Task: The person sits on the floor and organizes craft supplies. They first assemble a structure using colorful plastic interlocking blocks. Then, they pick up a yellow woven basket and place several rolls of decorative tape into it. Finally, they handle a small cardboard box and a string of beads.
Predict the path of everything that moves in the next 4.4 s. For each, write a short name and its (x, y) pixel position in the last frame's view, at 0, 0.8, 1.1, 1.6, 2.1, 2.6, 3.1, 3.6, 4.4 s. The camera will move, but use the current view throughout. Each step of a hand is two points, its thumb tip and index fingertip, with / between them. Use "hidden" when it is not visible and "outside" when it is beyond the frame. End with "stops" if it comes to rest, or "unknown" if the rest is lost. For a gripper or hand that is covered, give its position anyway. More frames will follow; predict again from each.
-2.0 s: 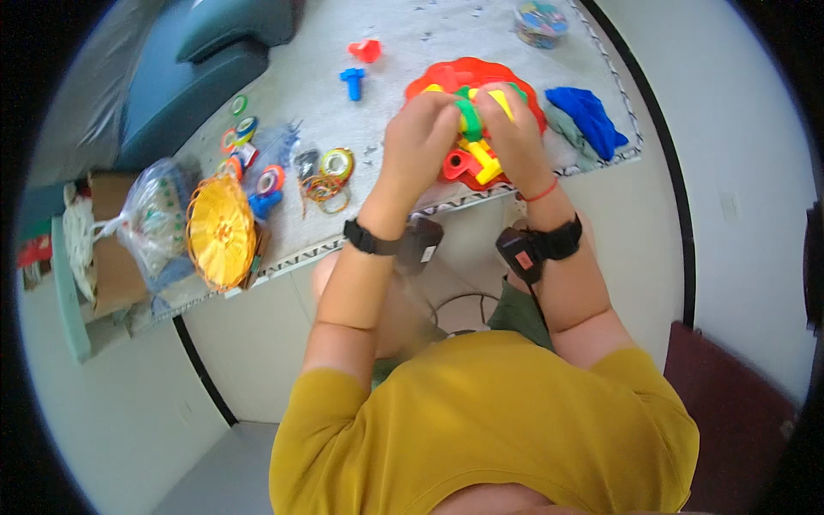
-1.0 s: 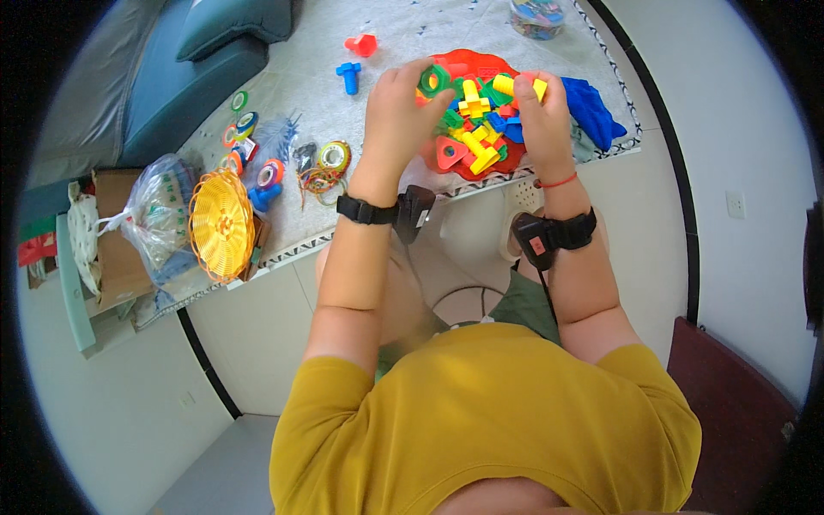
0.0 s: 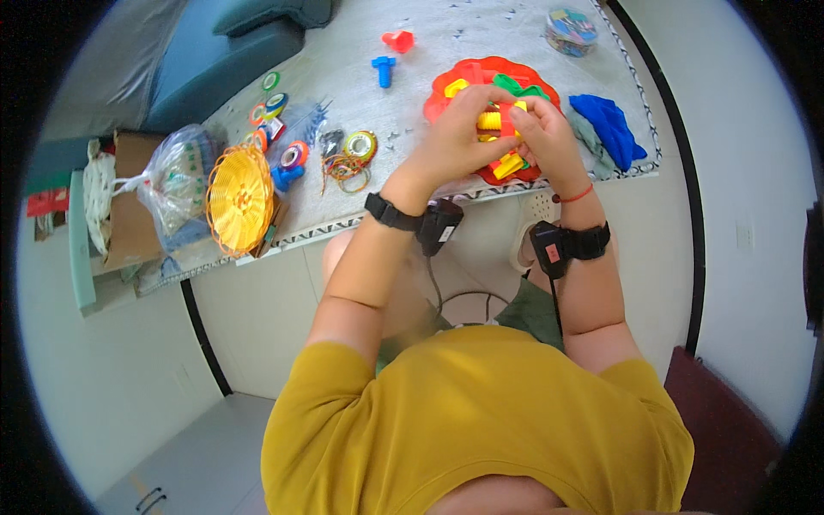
left hand: (512, 139)/(504, 100) (524, 141)/(516, 98) (525, 130)/(509, 96) (508, 133)/(501, 96) (519, 132)/(507, 96) (502, 134)/(496, 103) (505, 133)/(494, 113) (502, 128)/(497, 116) (506, 137)/(499, 103)
right hand: (512, 111)/(509, 117) (533, 100)/(520, 98) (528, 100)/(517, 97) (523, 109)/(515, 107) (522, 110)/(515, 101) (518, 112)/(512, 98) (513, 117)/(509, 102) (513, 126)/(513, 102) (517, 122)/(516, 98)

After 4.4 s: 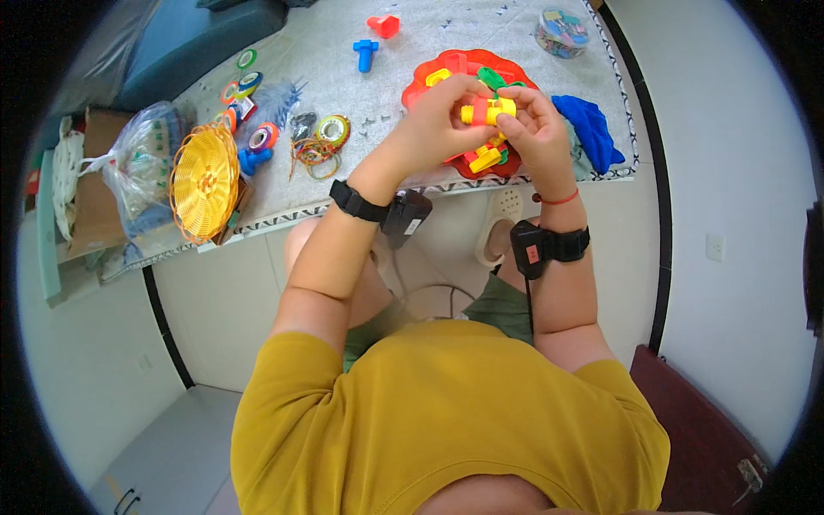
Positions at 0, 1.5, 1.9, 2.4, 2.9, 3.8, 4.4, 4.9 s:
red toy nut: (480, 111) (477, 117) (462, 124) (471, 116) (471, 106) (469, 107) (463, 120) (473, 113)
left hand: (486, 131)/(482, 96) (492, 121)/(483, 93) (475, 101)/(472, 111) (475, 113)/(468, 86) (478, 126)/(470, 94) (477, 127)/(465, 93) (469, 96)/(464, 118) (488, 127)/(482, 94)

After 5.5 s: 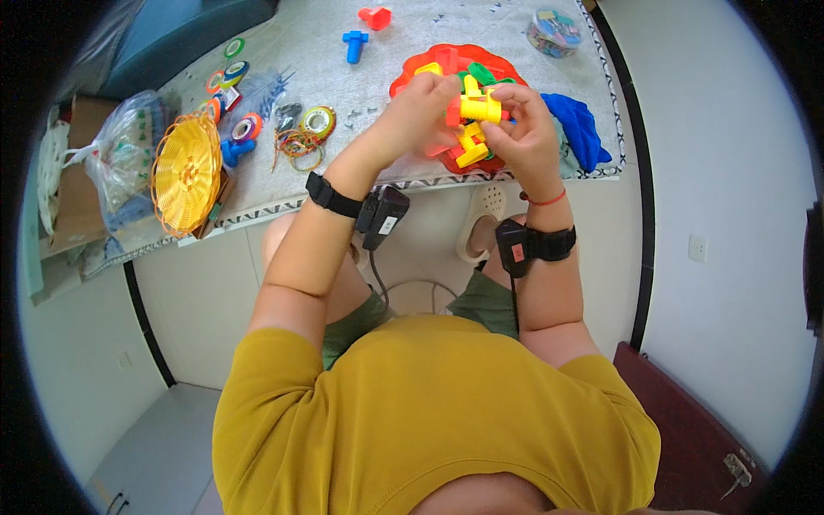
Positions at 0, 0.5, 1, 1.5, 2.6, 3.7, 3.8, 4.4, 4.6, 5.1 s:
yellow toy bolt: (482, 108) (485, 105) (503, 120) (495, 129) hidden (501, 145) (501, 145) (501, 145) (501, 145) hidden
red toy nut: (453, 111) (439, 105) (445, 68) (449, 90) hidden (452, 90) (452, 90) (452, 90) (452, 90) hidden
red toy bolt: (375, 18) (375, 18) (375, 18) (375, 18) (394, 13) hidden hidden hidden hidden hidden
left hand: (464, 116)/(457, 92) (447, 84)/(447, 98) (455, 88)/(446, 59) (445, 112)/(446, 81) (321, 128)/(319, 109) (371, 148)/(375, 111) (402, 165)/(408, 119) (446, 165)/(451, 115) (447, 170)/(445, 116) (362, 158)/(355, 124)
right hand: (483, 126)/(493, 94) (493, 118)/(504, 88) (500, 131)/(511, 117) (492, 147)/(499, 136) (376, 47)/(381, 24) (482, 86)/(493, 70) (486, 96)/(497, 79) (527, 114)/(540, 92) (523, 152)/(531, 136) (499, 137)/(492, 115)

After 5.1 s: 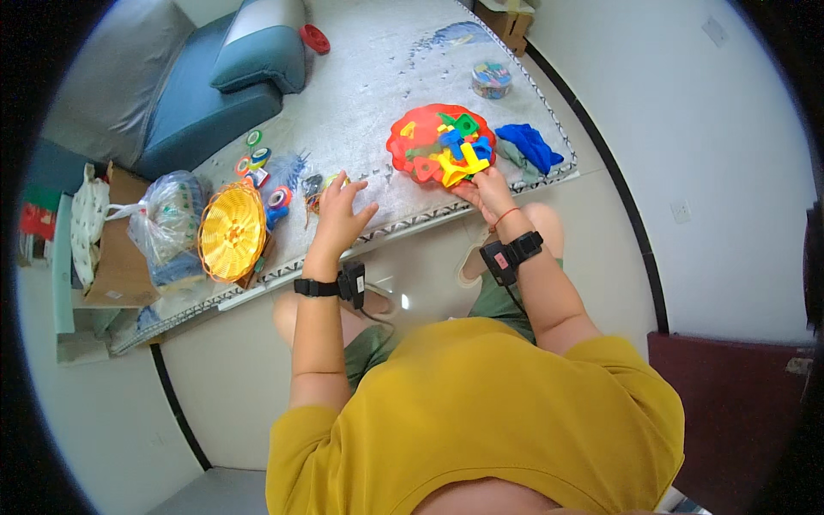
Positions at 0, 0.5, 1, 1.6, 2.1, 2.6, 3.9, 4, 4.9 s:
red scalloped plate: (440, 144) (431, 89) (423, 81) stops
yellow woven basket: (233, 232) (233, 232) (225, 233) (361, 195) (459, 137) stops
left hand: (374, 207)/(365, 183) (349, 223)/(334, 206) (257, 234)/(248, 224) (391, 237)/(397, 220) (374, 241)/(350, 208) (338, 215)/(317, 194) (340, 199)/(334, 183) (337, 196)/(334, 187) (277, 156)/(246, 158)
right hand: (470, 168)/(461, 155) (451, 113)/(445, 103) (434, 141)/(426, 138) (410, 198)/(392, 194) (477, 163)/(473, 154) (461, 173)/(450, 183) (404, 189)/(407, 166) (394, 183)/(391, 165) (372, 190)/(368, 179)

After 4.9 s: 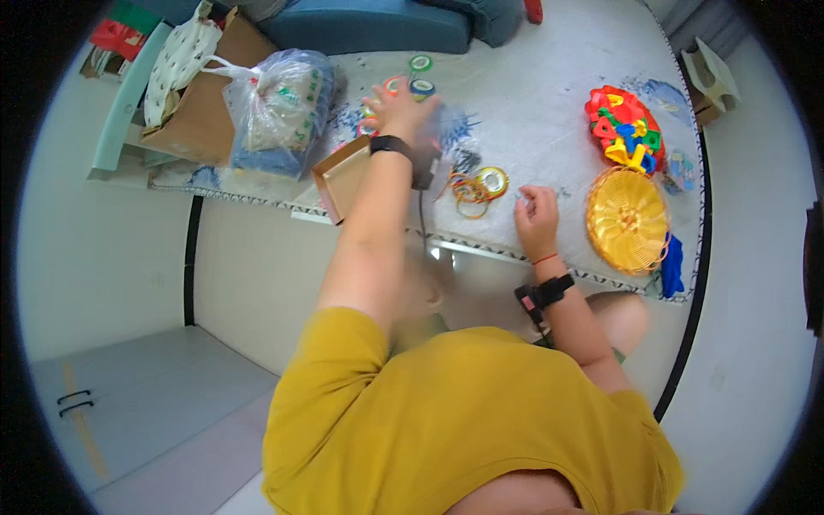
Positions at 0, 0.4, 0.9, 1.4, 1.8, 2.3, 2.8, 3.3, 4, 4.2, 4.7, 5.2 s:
blue toy bolt with nut: (406, 171) (406, 171) (406, 171) (406, 171) (406, 171) (406, 171) (406, 171) (444, 140) (658, 146) (647, 139) stops
purple tape roll: (432, 169) (432, 169) (432, 169) (432, 169) (432, 169) (432, 169) (432, 169) (432, 169) (432, 169) (432, 169) (453, 174) (473, 179)
green tape roll: (421, 63) (421, 63) (421, 63) (420, 65) (473, 129) (478, 136) (478, 136) (478, 136) (478, 136) (478, 136) (478, 136) hidden
blue tape roll: (422, 88) (424, 86) (504, 130) (532, 137) stops
orange tape roll: (393, 85) (430, 96) (486, 118) (510, 129) stops
yellow tape roll: hidden hidden (489, 144) (505, 153) stops
left hand: (439, 101)/(401, 81) (425, 97)/(400, 85) (485, 140)/(478, 121) (449, 99)/(428, 89) (474, 142)/(465, 142) (405, 223)/(409, 199) (442, 177)/(430, 161) (443, 156)/(445, 152) (527, 203)/(535, 182) (511, 200)/(503, 161) (500, 183)/(474, 138) (462, 185)/(471, 162)
right hand: (520, 204)/(523, 192) (512, 210)/(515, 201) (516, 203)/(520, 194) (512, 215)/(516, 207) (509, 205)/(515, 195) (480, 212)/(497, 181) (514, 213)/(524, 189) (510, 202)/(519, 187) (656, 156)/(668, 150) (651, 153)/(658, 143) (570, 178)/(572, 167) (588, 224)/(604, 219)

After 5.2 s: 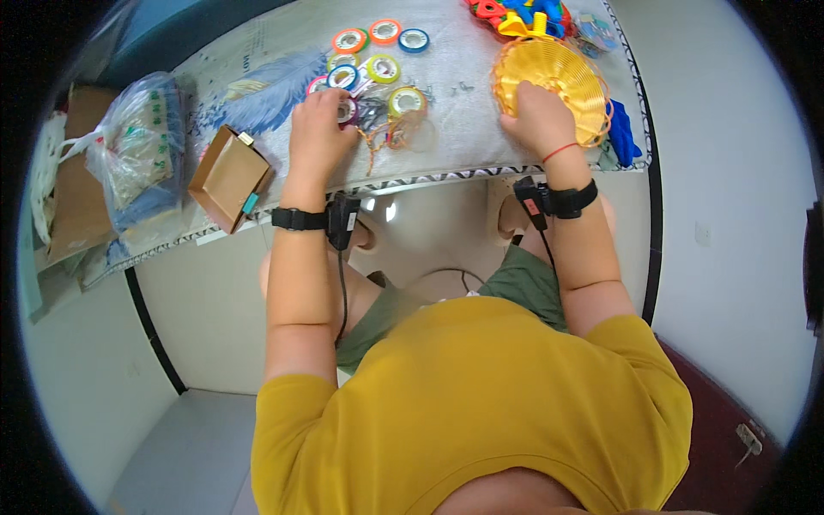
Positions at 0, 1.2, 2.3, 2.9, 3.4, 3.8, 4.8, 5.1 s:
yellow woven basket: (551, 93) (543, 95) (512, 100) stops
purple tape roll: (344, 111) (324, 111) (445, 78) (500, 97) (487, 96) (518, 94) (486, 108) (494, 111)
orange tape roll: hidden hidden (458, 83) (500, 106) (492, 111) stops
blue tape roll: (342, 77) (342, 77) (342, 77) (339, 68) (326, 63) (482, 87) (466, 79) (469, 87)
left hand: (345, 125)/(345, 97) (346, 112)/(326, 86) (457, 95)/(439, 67) (344, 76)/(334, 67) (335, 75)/(324, 70) (476, 102)/(469, 86) (473, 96)/(459, 69) (476, 106)/(459, 73)
right hand: (507, 112)/(524, 101) (425, 99)/(413, 71) (479, 116)/(479, 101) (503, 93)/(503, 71) (497, 92)/(497, 77) (516, 92)/(516, 81) (479, 119)/(482, 91) (482, 85)/(486, 75)

